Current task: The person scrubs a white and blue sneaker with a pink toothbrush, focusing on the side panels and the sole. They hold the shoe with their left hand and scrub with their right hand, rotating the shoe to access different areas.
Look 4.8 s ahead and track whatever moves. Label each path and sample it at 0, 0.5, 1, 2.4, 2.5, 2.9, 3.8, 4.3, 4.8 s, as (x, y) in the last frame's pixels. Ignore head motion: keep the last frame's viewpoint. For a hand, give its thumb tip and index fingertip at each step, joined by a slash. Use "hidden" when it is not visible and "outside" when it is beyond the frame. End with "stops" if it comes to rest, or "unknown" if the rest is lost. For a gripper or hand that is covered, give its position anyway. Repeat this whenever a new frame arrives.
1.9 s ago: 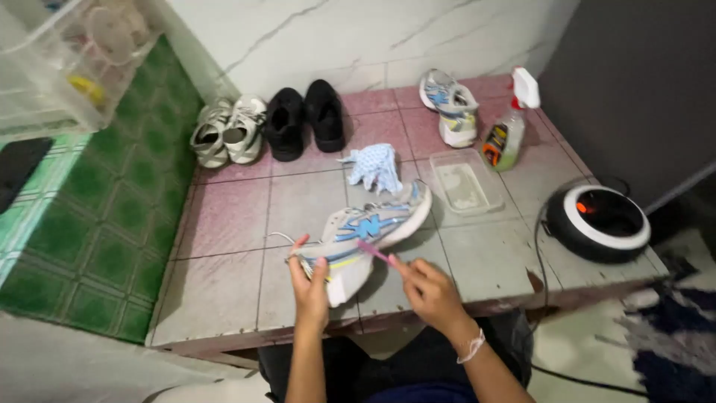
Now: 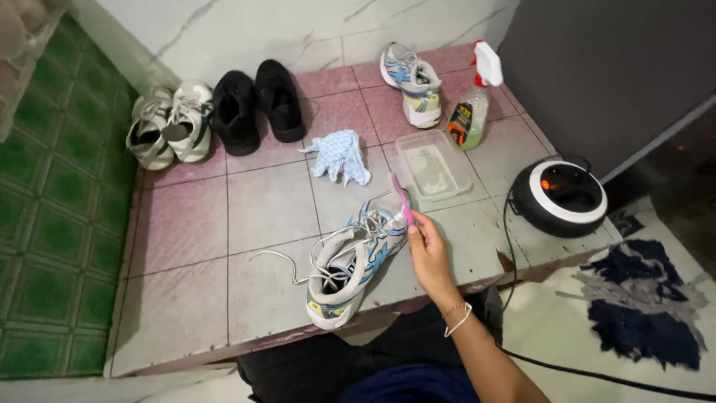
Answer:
white and blue sneaker: (358, 262) (358, 262) (358, 262) (336, 236) stops
pink toothbrush: (405, 206) (406, 203) (445, 180) (357, 254) (377, 233) (368, 247) (374, 249) (355, 239) (348, 261)
right hand: (416, 231)/(412, 215) (415, 231)/(414, 218) (450, 212)/(445, 182) (390, 269)/(373, 248) (392, 264)/(380, 242) (393, 265)/(378, 245) (394, 265)/(377, 246) (373, 269)/(357, 248) (369, 276)/(352, 258)

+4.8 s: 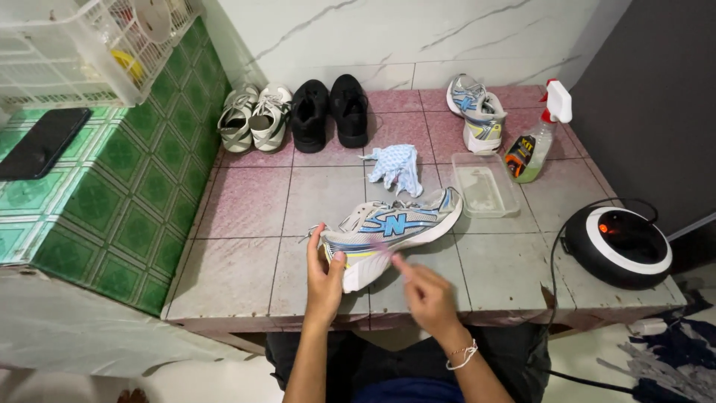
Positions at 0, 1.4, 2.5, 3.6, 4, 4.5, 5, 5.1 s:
pink toothbrush: (394, 257) (449, 236) (439, 251) (439, 246) (406, 260) (387, 282) (407, 262) (396, 274)
right hand: (411, 277)/(399, 255) (471, 259)/(462, 236) (459, 273)/(446, 251) (450, 275)/(440, 253) (420, 289)/(408, 267) (414, 296)/(400, 277) (421, 288)/(412, 269) (418, 292)/(409, 273)

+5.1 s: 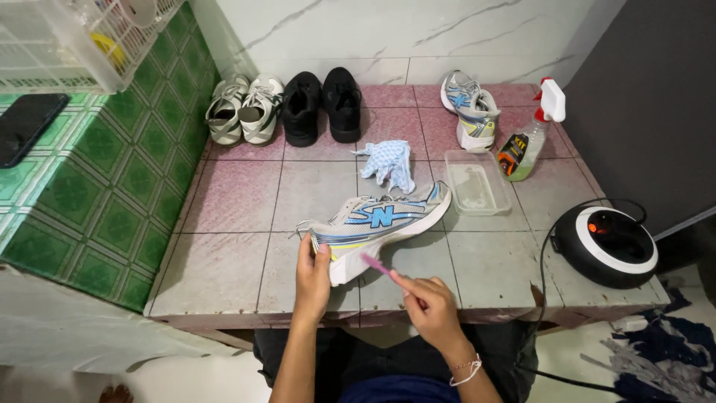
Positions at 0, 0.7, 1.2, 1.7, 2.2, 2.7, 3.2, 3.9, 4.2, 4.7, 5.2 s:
white and blue sneaker: (378, 226) (378, 228) (381, 229) (383, 229) (382, 230) (382, 230) (382, 230) (383, 228) (385, 230) (388, 233) (389, 241)
pink toothbrush: (386, 271) (395, 264) (385, 271) (377, 284) (391, 268) (378, 283) (394, 265) (377, 279) (381, 270) (378, 278) (476, 216)
left hand: (323, 244)/(322, 227) (324, 246)/(323, 228) (326, 246)/(322, 228) (327, 247)/(321, 228) (327, 248)/(319, 230) (327, 248)/(324, 229) (328, 248)/(323, 228) (327, 248)/(317, 231) (326, 249)/(317, 230) (329, 250)/(324, 231) (335, 257)/(328, 232)
right hand: (408, 290)/(399, 270) (406, 291)/(398, 272) (400, 295)/(390, 275) (402, 295)/(390, 277) (405, 295)/(390, 277) (403, 297)/(390, 279) (408, 292)/(397, 273) (399, 294)/(387, 275) (395, 295)/(386, 274) (394, 300)/(383, 280) (480, 238)/(477, 213)

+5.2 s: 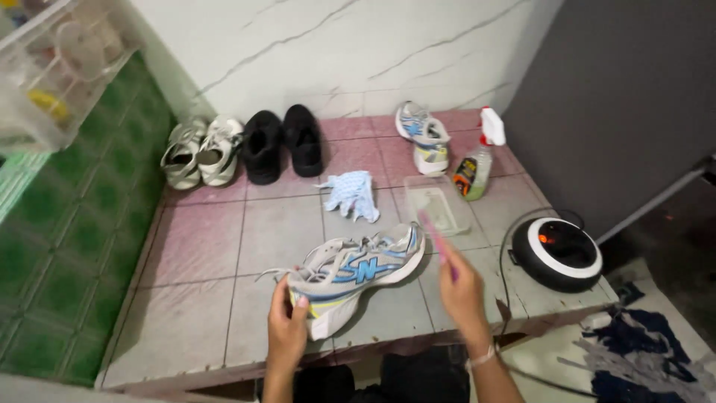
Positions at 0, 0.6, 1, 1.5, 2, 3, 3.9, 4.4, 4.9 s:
white and blue sneaker: (358, 273) (363, 283) (361, 283) (358, 280) (359, 284) (362, 282) (344, 263) (344, 258) (342, 256)
pink toothbrush: (437, 241) (444, 239) (435, 269) (435, 270) (424, 277) (458, 223) (436, 266) (443, 260) (442, 261)
left hand: (305, 297)/(297, 271) (343, 313)/(310, 269) (336, 316)/(292, 281) (335, 322)/(286, 275) (338, 317)/(308, 271) (336, 316)/(308, 273) (299, 276)/(290, 261) (294, 277)/(272, 251) (287, 277)/(272, 252)
right hand: (444, 262)/(438, 238) (448, 262)/(445, 236) (447, 292)/(440, 270) (451, 301)/(435, 275) (438, 290)/(422, 268) (466, 247)/(452, 216) (447, 281)/(439, 258) stops

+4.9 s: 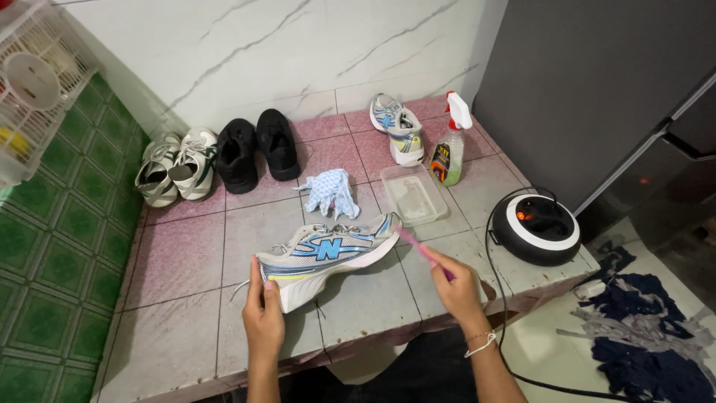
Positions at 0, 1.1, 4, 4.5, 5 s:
white and blue sneaker: (324, 255) (336, 264) (348, 281) stops
pink toothbrush: (423, 250) (423, 250) (434, 221) (440, 218) (430, 217)
left hand: (268, 282)/(252, 259) (274, 285)/(273, 270) unknown
right hand: (429, 270)/(419, 251) (432, 272)/(421, 252) (442, 238)/(437, 215) (447, 235)/(443, 213) (438, 241)/(433, 221)

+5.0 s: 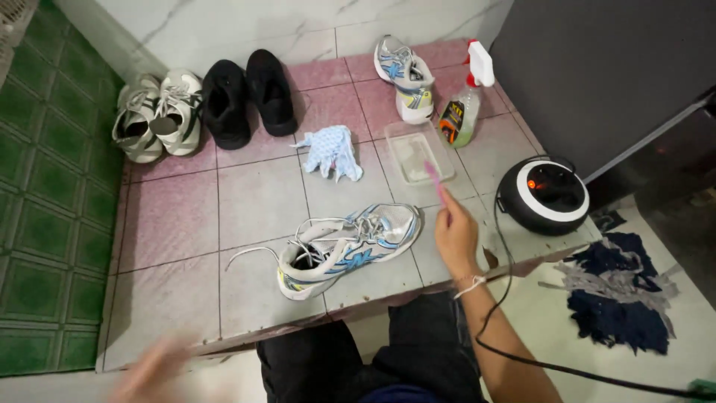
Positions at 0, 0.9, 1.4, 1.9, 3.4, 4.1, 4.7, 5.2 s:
white and blue sneaker: (349, 247) (343, 229) (345, 230) (345, 230) (341, 225) (338, 223) (341, 223) (349, 231)
pink toothbrush: (439, 186) (395, 233) (387, 244) (392, 240) (392, 233) (382, 235) (388, 230) (377, 242)
right hand: (445, 212)/(442, 190) (413, 256)/(399, 236) (411, 258)/(397, 240) (415, 256)/(404, 237) (407, 257)/(396, 237) (400, 258)/(388, 240) stops

